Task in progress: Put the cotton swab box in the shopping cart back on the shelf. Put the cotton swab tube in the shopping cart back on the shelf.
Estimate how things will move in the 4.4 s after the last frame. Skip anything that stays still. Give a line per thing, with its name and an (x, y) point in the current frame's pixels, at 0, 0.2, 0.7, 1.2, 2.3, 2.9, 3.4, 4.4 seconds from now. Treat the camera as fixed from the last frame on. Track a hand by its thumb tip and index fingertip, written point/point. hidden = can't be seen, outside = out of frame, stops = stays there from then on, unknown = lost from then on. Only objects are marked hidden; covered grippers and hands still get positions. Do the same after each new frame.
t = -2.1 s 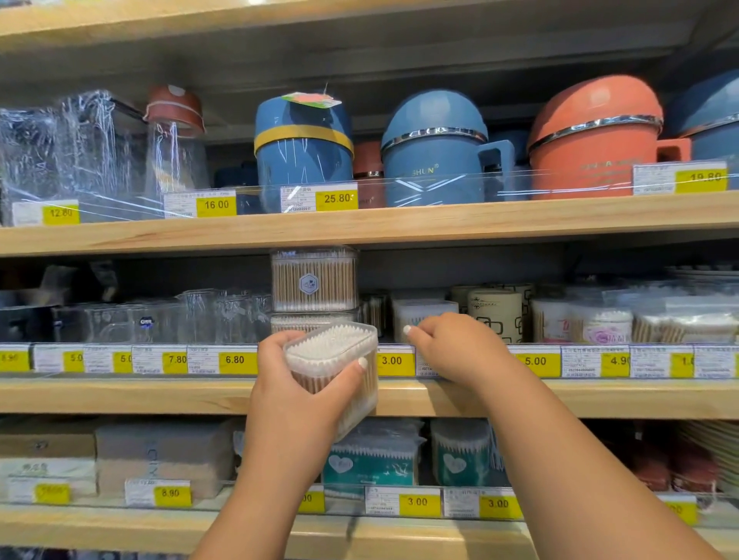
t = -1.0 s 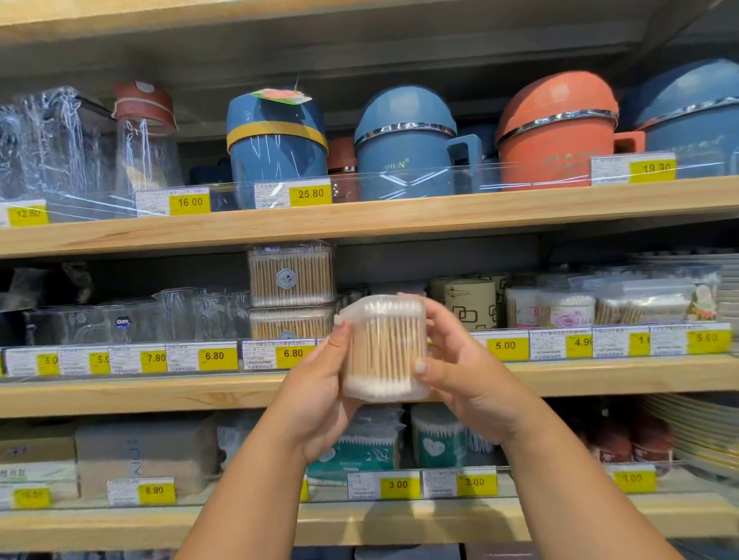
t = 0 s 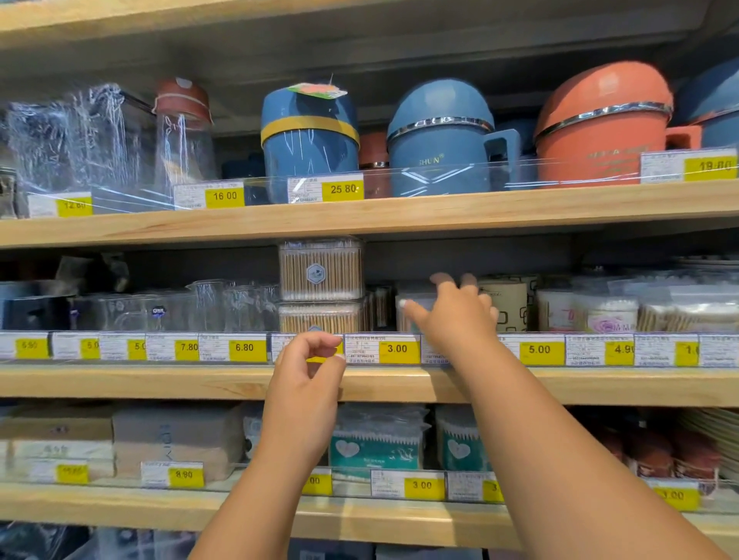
left hand: (336, 350)/(342, 337) (334, 356)/(341, 343) (318, 389)/(326, 375) outside unknown
right hand: (404, 299)/(435, 281) (419, 310)/(423, 312) (396, 331)/(391, 326) outside outside outside outside outside

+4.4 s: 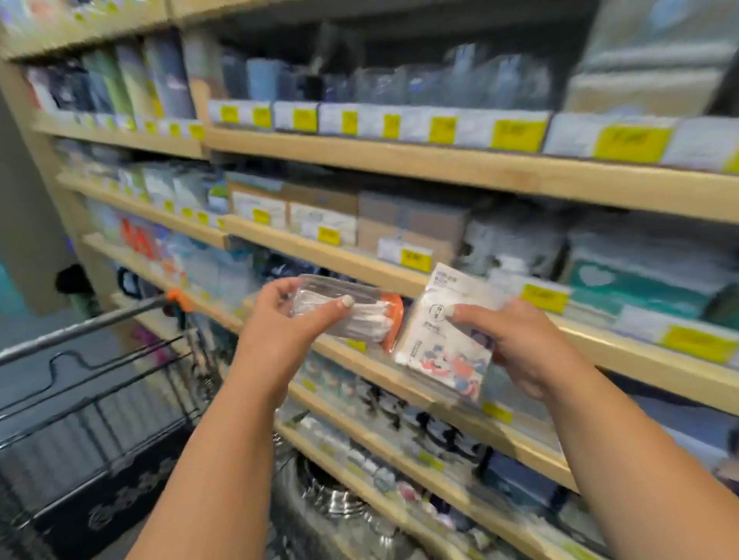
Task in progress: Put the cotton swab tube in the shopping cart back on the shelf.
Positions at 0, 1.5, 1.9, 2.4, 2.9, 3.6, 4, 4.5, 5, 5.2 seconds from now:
cotton swab tube with orange lid: (346, 313) outside outside outside outside outside outside outside stops
white illustrated cotton swab bag: (450, 335) outside outside outside outside outside outside outside outside outside
left hand: (357, 295)/(316, 280) outside outside outside outside outside outside outside outside unknown
right hand: (439, 319)/(444, 320) outside outside outside outside outside outside outside outside outside

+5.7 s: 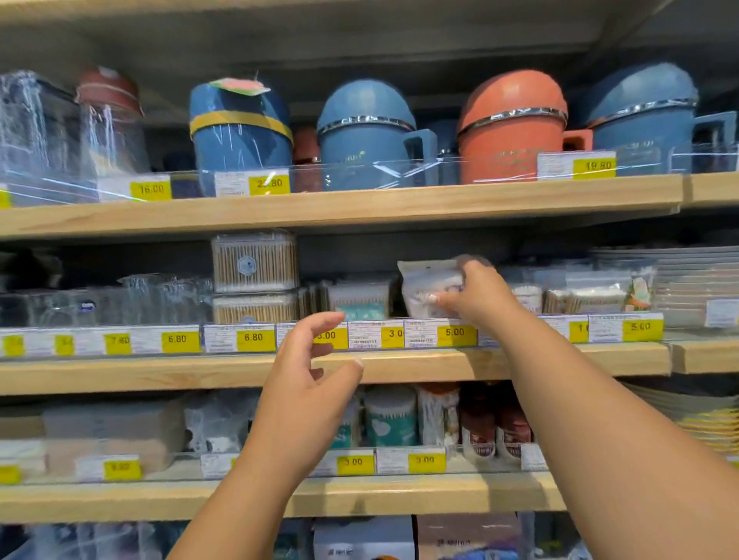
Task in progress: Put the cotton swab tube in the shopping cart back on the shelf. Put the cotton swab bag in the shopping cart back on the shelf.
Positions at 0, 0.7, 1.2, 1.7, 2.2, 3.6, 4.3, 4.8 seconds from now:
white illustrated cotton swab bag: (432, 290) (441, 293) (436, 294) (436, 294) (436, 294) (436, 294) (458, 268) (456, 302)
white illustrated cotton swab bag: hidden hidden hidden outside outside (237, 369) (396, 270) (426, 262)
left hand: (355, 354)/(349, 310) (333, 395)/(334, 362) (198, 488)/(194, 462) outside outside (233, 394)/(242, 348) (402, 279)/(360, 261) (425, 265)/(384, 262)
right hand: (430, 294)/(450, 266) (435, 301)/(466, 260) (262, 457)/(258, 414) outside outside (265, 371)/(281, 329) (426, 288)/(424, 278) (433, 271)/(451, 275)

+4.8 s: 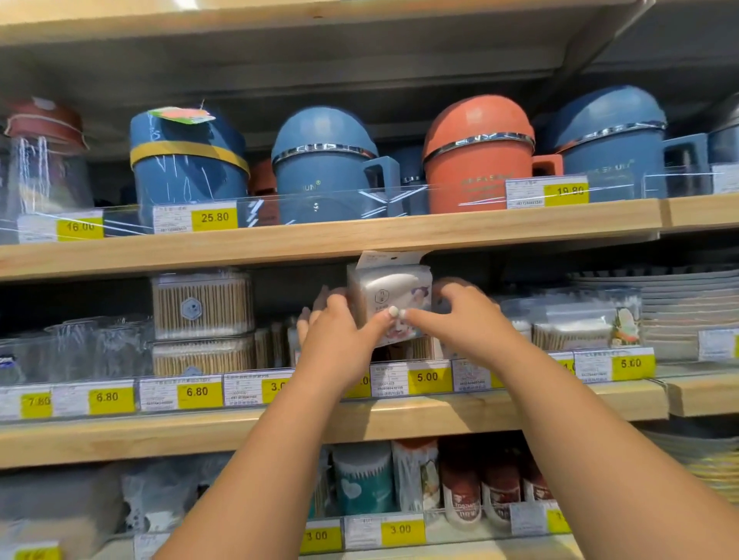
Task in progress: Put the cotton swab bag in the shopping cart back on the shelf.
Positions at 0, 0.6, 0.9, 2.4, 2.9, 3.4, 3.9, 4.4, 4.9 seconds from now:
white illustrated cotton swab bag: (425, 344) (432, 299) (433, 298) (438, 330) (434, 332) (429, 345) hidden hidden hidden
white illustrated cotton swab bag: (390, 300) (376, 309) (366, 328) (368, 338) (367, 335) (358, 347) hidden hidden hidden
left hand: (390, 303)/(348, 299) (380, 327)/(348, 336) (372, 333)/(340, 315) (363, 338)/(350, 309) (369, 335)/(343, 294) (208, 493)/(206, 455) outside unknown
right hand: (400, 309)/(421, 312) (382, 311)/(413, 311) (378, 329)/(405, 336) (463, 326)/(445, 313) (448, 324)/(434, 309) (306, 446)/(290, 427) outside unknown

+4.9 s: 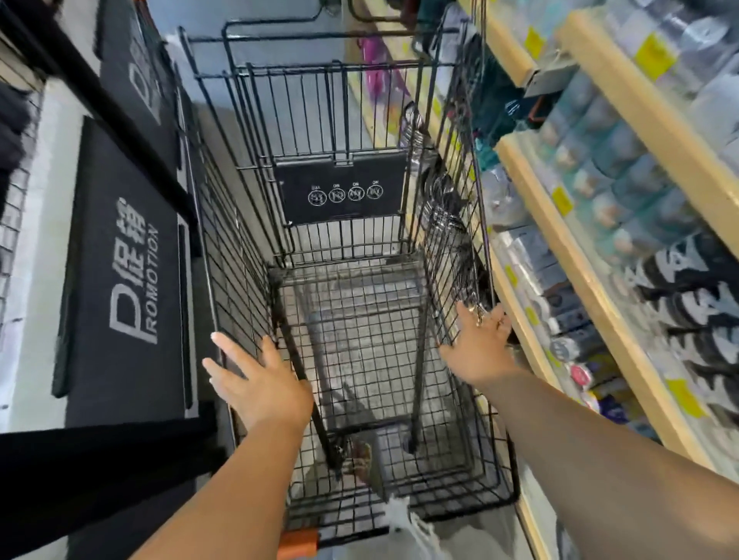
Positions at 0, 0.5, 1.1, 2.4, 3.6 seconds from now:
black wire shopping cart: (350, 300) (338, 219) (325, 125) outside outside
left hand: (304, 370)/(260, 333) (280, 306)/(261, 257) (294, 233)/(270, 177) (228, 25)/outside outside
right hand: (445, 345)/(461, 298) (449, 287)/(456, 232) (420, 210)/(407, 163) (326, 15)/outside outside

